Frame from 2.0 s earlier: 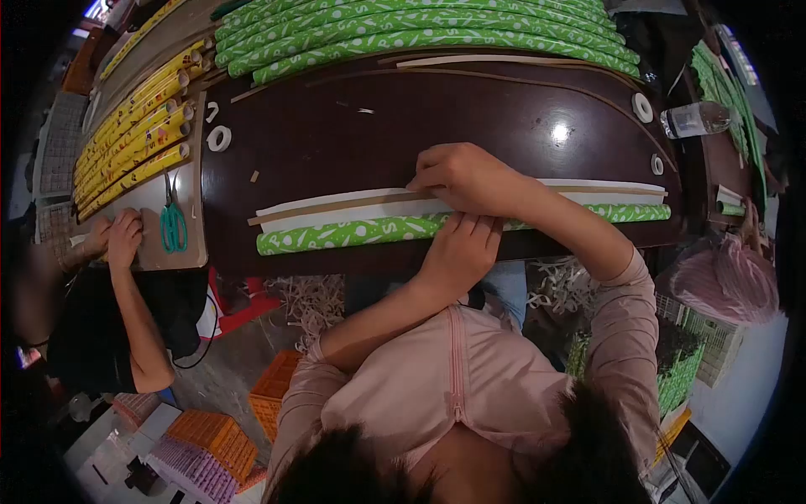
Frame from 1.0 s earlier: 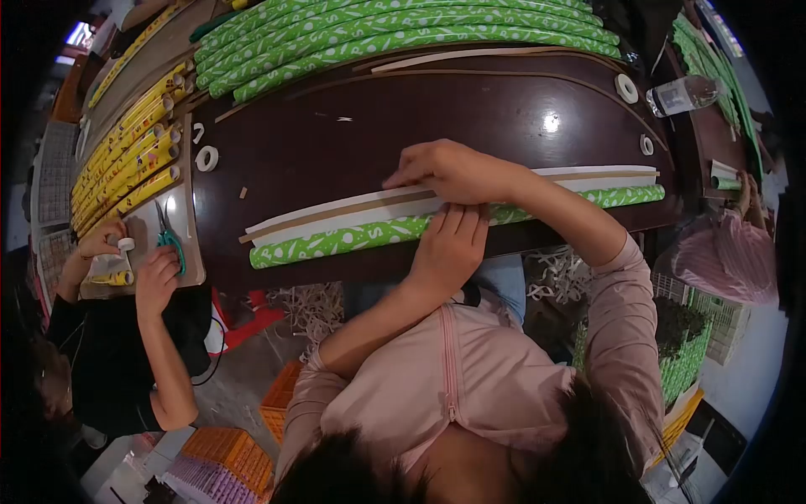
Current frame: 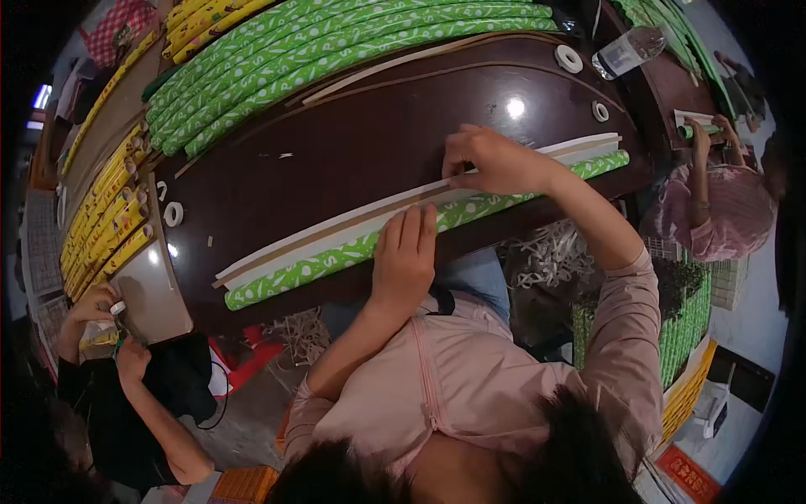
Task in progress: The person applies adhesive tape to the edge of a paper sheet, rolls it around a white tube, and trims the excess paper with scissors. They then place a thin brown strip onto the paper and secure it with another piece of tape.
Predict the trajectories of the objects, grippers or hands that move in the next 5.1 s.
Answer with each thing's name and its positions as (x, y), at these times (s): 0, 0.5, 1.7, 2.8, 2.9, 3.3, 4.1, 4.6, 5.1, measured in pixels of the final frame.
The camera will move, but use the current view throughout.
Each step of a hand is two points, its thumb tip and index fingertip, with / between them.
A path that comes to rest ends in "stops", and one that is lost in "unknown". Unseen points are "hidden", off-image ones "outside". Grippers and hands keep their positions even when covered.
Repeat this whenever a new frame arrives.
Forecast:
green patterned paper-wrapped tube: (436, 212) (440, 215) (422, 221) (422, 218) (422, 219) (423, 218) (425, 218) (423, 223) (422, 230)
thin brown strip: (428, 193) (431, 195) (400, 202) (406, 198) (407, 199) (406, 198) (410, 198) (412, 213) hidden
left hand: (426, 241)/(427, 206) (424, 244)/(427, 206) (422, 247)/(427, 216) (422, 245)/(429, 211) (421, 245)/(428, 211) (426, 245)/(427, 212) (424, 246)/(428, 216) (425, 251)/(427, 222) (425, 287)/(418, 265)
right hand: (459, 181)/(446, 172) (451, 186)/(424, 175) (393, 203)/(367, 203) (395, 188)/(378, 187) (398, 192)/(379, 191) (393, 196)/(376, 193) (405, 187)/(381, 178) (439, 217)/(427, 205) (459, 229)/(439, 219)

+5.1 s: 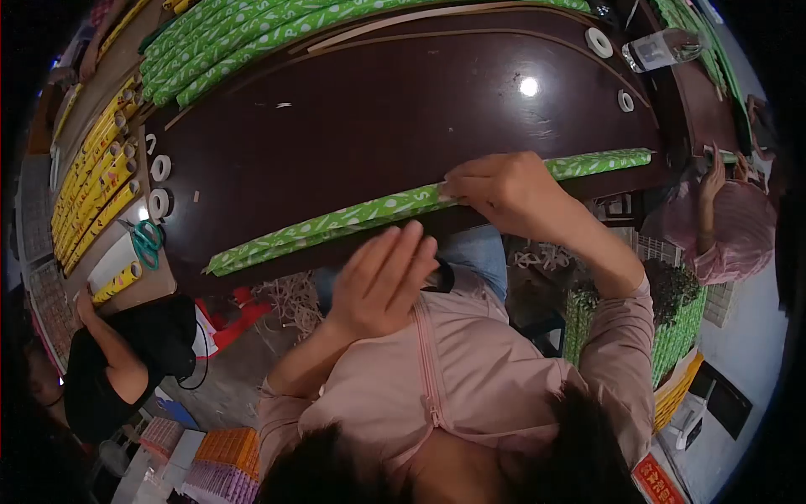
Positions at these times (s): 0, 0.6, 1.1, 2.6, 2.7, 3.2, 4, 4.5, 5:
green patterned paper-wrapped tube: (431, 198) (429, 205) (421, 207) (428, 203) (429, 204) (442, 202) (459, 198) (454, 197) (448, 200)
left hand: (429, 262)/(424, 238) (385, 230)/(391, 192) stops
right hand: (471, 202)/(451, 189) (459, 223)/(450, 202) (428, 233)/(422, 219) (442, 223)/(433, 217) (442, 225)/(431, 218) (464, 218)/(463, 205) (462, 224)/(463, 209) (455, 224)/(453, 213) (458, 227)/(455, 218)

